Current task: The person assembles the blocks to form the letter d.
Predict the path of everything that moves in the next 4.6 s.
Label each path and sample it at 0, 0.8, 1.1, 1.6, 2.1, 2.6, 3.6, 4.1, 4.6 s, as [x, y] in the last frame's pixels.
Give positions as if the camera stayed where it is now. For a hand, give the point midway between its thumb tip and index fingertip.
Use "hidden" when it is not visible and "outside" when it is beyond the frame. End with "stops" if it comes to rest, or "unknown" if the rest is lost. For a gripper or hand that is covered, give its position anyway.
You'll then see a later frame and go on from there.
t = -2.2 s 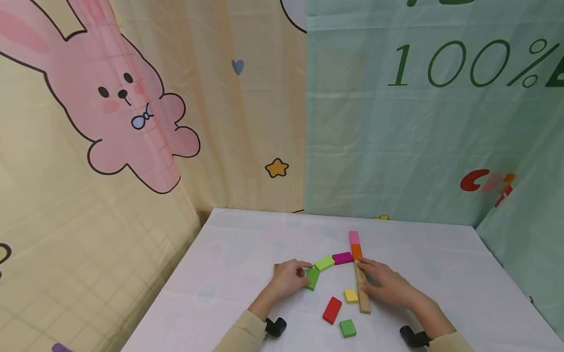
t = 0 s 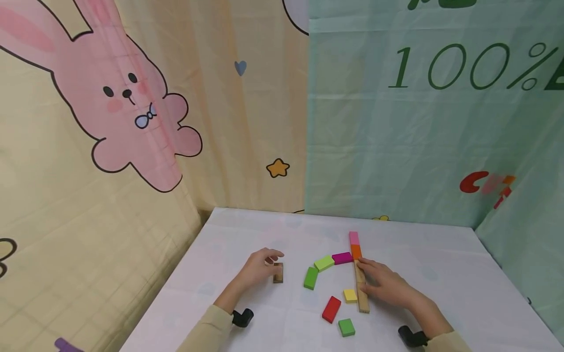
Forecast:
natural wood rectangular block: [279, 273] [279, 272] [279, 272] [279, 272] [278, 272] [279, 273] [282, 278] [285, 282] [290, 287]
left hand: [281, 263] [279, 270] [280, 271] [280, 272] [280, 272] [278, 271] [278, 274] [282, 277] [287, 282]

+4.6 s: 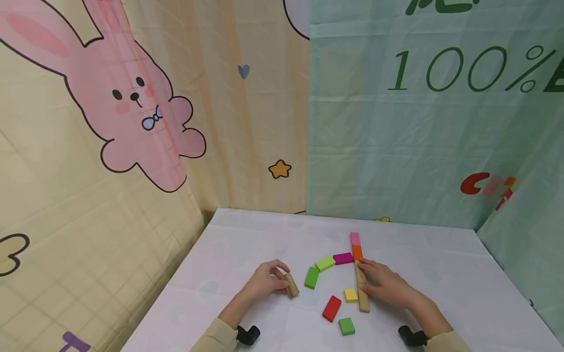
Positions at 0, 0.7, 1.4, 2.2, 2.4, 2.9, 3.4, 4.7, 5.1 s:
natural wood rectangular block: [291, 286] [301, 291] [307, 296] [310, 300] [311, 300] [315, 300] stops
left hand: [287, 280] [295, 287] [301, 290] [304, 297] [306, 298] [309, 298] [310, 298] [307, 293] [304, 278]

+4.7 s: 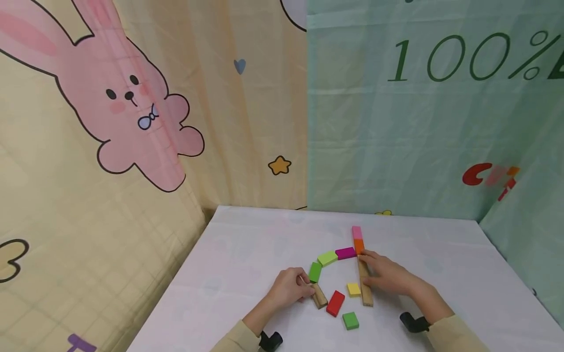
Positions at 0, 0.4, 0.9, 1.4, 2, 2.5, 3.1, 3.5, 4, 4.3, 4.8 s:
left hand: [310, 290] [306, 275] [314, 276] [318, 280] stops
right hand: [358, 271] [354, 274] [342, 288] [333, 298] [332, 303] [332, 305] [334, 306] [336, 306] [339, 309] [339, 312] [335, 312]

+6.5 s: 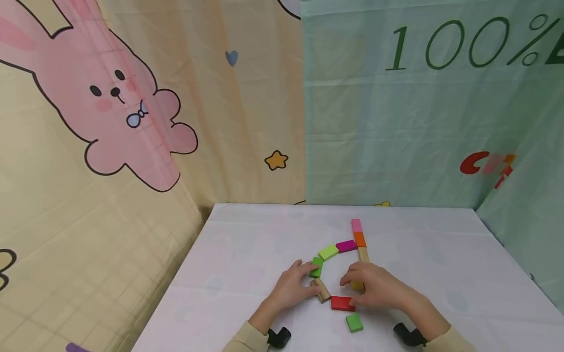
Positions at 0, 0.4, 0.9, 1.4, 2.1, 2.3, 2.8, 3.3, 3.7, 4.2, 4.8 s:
yellow square block: [357, 285] [357, 285] [356, 283] [356, 282] [356, 283] [355, 282] [356, 283] [359, 288] [360, 296] [360, 300] [360, 304]
right hand: [342, 299] [348, 289] [350, 290] [351, 288] [350, 287] [350, 286] [351, 287] [354, 293] [354, 302] [353, 307] [351, 310]

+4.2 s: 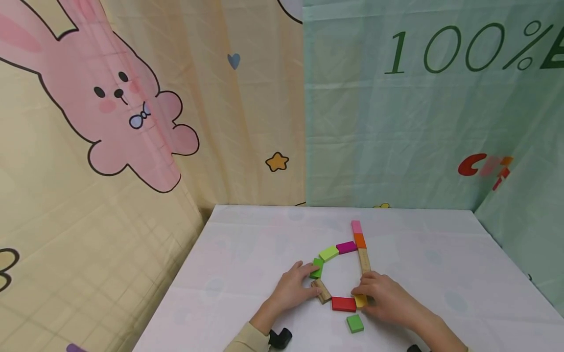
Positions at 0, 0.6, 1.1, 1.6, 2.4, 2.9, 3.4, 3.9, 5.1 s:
green square block: [355, 323] [355, 323] [355, 323] [355, 323] [355, 324] [356, 325] [356, 325] [356, 325] [369, 305]
right hand: [354, 307] [352, 310] [350, 311] [349, 312] [346, 331] [348, 335] [348, 334] [349, 333] [363, 309]

